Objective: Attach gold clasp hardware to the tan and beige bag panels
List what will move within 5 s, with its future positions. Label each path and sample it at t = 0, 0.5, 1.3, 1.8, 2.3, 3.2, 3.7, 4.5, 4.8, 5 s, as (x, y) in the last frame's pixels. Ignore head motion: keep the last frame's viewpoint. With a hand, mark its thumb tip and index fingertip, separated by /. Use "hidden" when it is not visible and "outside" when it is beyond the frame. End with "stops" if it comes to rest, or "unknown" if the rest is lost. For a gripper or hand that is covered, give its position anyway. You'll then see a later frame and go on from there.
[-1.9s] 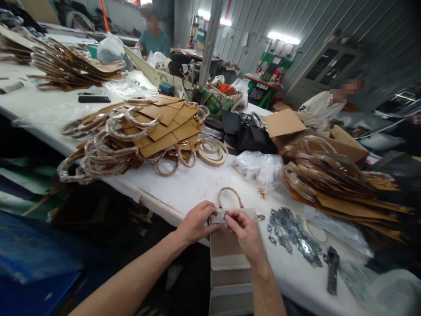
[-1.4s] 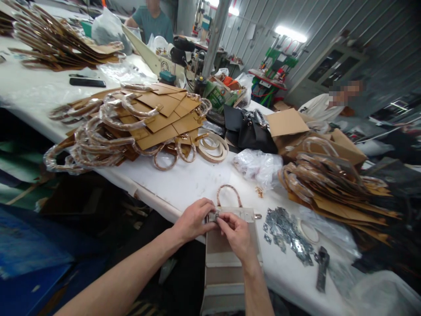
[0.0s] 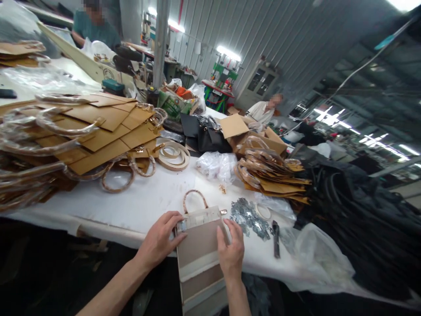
beige bag panel with loop handle: (203, 261) (204, 268) (208, 262) (207, 259) (211, 257) (211, 256) (209, 255) (211, 255) stops
left hand: (183, 233)/(185, 221) (199, 234)/(211, 224) (216, 220)/(213, 221) (217, 220)/(212, 217) (217, 225)/(217, 220) stops
right hand: (221, 229)/(223, 222) (218, 237)/(220, 224) (221, 236)/(220, 225) (223, 231)/(222, 219) (222, 216)/(220, 217) (219, 217)/(219, 215) (222, 220)/(223, 214) (223, 221)/(221, 215) (245, 219)/(243, 216) (242, 216)/(241, 217)

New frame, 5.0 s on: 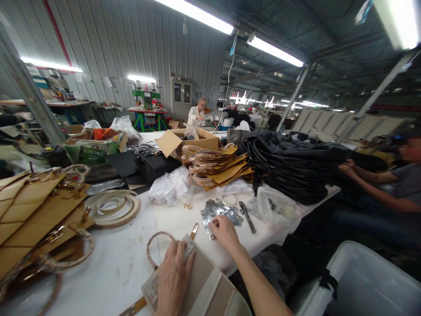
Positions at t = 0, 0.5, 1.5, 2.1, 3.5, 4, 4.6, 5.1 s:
beige bag panel with loop handle: (199, 291) (198, 289) (195, 308) stops
small silver backing plate: hidden (213, 223) (186, 248) stops
right hand: (212, 222)/(213, 224) (213, 221)/(214, 224) (187, 249)/(187, 249) (188, 248)/(188, 251) (191, 251)/(189, 249) stops

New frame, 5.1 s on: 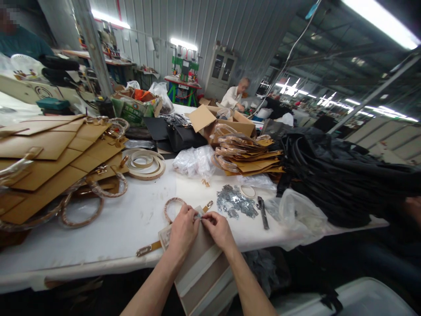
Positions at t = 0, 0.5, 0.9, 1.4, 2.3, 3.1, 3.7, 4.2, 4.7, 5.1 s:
beige bag panel with loop handle: (199, 263) (198, 262) (200, 252) (201, 245) (201, 260) (196, 266) stops
black metal hand tool: (262, 212) (262, 212) (262, 212) (262, 212) (248, 199) (218, 216) (215, 217) (221, 220) (217, 218) (215, 217)
left hand: (196, 218)/(199, 216) (193, 228)/(201, 226) (188, 228)/(203, 222) (189, 227)/(199, 221) (196, 231)/(199, 222) (196, 231)/(198, 224) stops
right hand: (203, 220)/(201, 219) (204, 220)/(201, 219) (205, 220)/(202, 217) (245, 207)/(241, 204) (246, 197)/(242, 201) (224, 197)/(223, 212) (217, 205)/(217, 210) (229, 206)/(226, 220) (220, 203)/(218, 220) (217, 203)/(215, 218)

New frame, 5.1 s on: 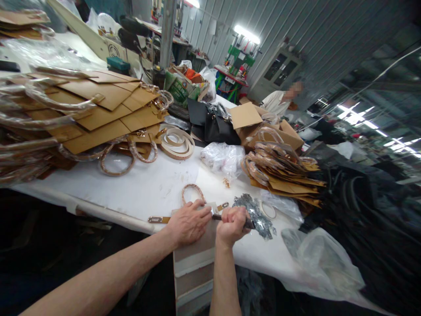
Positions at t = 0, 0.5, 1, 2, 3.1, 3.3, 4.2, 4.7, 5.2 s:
black metal hand tool: (234, 220) (228, 213) (226, 206) (221, 196) (239, 213) (227, 211) (233, 232) (231, 234) (216, 234)
left hand: (207, 226)/(209, 220) (207, 225)/(207, 220) (207, 226)/(209, 220) (206, 226)/(206, 223) (206, 227)/(208, 221) (206, 226)/(206, 222) (197, 226)/(204, 209) (182, 233)/(186, 218) (175, 225)/(185, 217)
right hand: (243, 207)/(234, 222) (234, 198)/(228, 213) (230, 190)/(225, 206) (223, 178)/(222, 191) (246, 199)/(238, 216) (234, 195)/(231, 212) (237, 215)/(233, 231) (236, 220)/(232, 232) (230, 219)/(224, 234)

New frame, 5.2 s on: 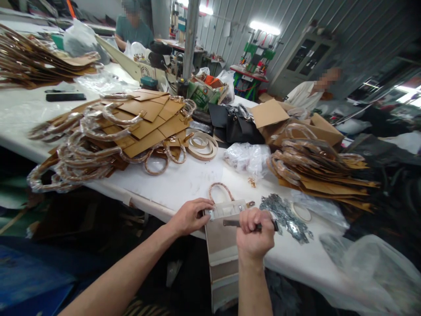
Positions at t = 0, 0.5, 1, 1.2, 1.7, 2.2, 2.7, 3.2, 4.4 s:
black metal hand tool: (251, 225) (233, 227) (229, 229) (227, 229) (233, 220) (238, 211) (220, 199) (211, 205) (220, 209)
left hand: (208, 217)/(216, 211) (210, 216)/(214, 211) (210, 216)/(214, 210) (209, 215)/(214, 210) (206, 215)/(214, 211) (211, 227)/(212, 211) (214, 225)/(211, 208) unknown
right hand: (264, 212)/(258, 226) (248, 216)/(240, 233) (240, 218)/(233, 234) (236, 219)/(230, 235) unknown

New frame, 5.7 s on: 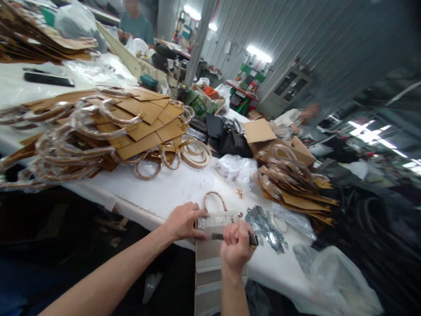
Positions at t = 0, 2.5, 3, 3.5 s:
beige bag panel with loop handle: (218, 262) (174, 270) stops
small silver backing plate: (232, 219) hidden hidden (212, 237)
small beige tape strip: hidden (103, 221) (100, 208) (119, 241)
left hand: (203, 240)/(205, 217) (71, 248)/(93, 243) (97, 207)/(101, 209) (108, 248)/(115, 255)

